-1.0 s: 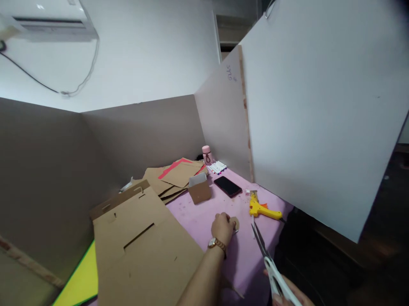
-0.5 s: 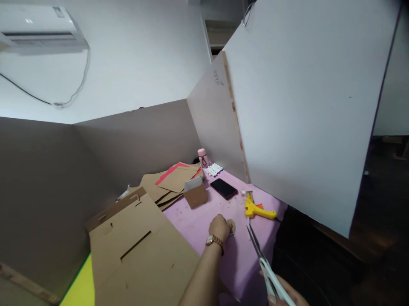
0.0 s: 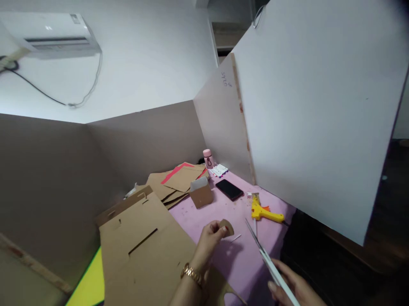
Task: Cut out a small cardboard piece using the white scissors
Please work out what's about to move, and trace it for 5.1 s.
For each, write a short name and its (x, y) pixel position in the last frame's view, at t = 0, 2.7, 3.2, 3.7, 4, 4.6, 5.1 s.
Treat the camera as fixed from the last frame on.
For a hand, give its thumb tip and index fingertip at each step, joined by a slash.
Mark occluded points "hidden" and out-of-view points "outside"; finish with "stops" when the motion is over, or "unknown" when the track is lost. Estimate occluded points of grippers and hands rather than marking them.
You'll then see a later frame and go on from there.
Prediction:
white scissors: (268, 262) (222, 256) stops
small rounded cardboard piece: (227, 228) (199, 304) (201, 305) outside outside outside outside
right hand: (266, 279)/(261, 262) (204, 300)/outside (207, 302)/outside outside outside outside outside

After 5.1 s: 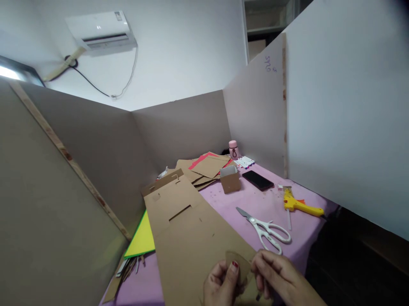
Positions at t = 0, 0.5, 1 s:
right hand: (252, 257)/(252, 277) (258, 246)/(259, 255) (269, 233)/(264, 220)

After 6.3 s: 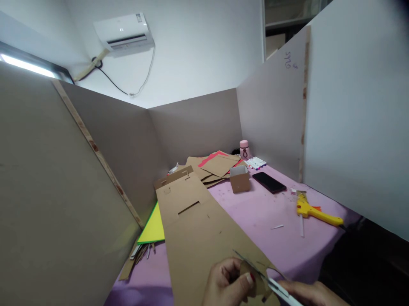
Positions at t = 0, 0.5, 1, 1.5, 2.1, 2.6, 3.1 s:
small rounded cardboard piece: (248, 276) (249, 277) (254, 270) (258, 275) (257, 273) (260, 275) (262, 275)
left hand: (256, 274)/(248, 284) (257, 276)/(249, 285) (256, 264)/(250, 274) (257, 269)/(250, 274) (250, 260)/(244, 269) (264, 271)/(250, 253) (261, 269)/(254, 259)

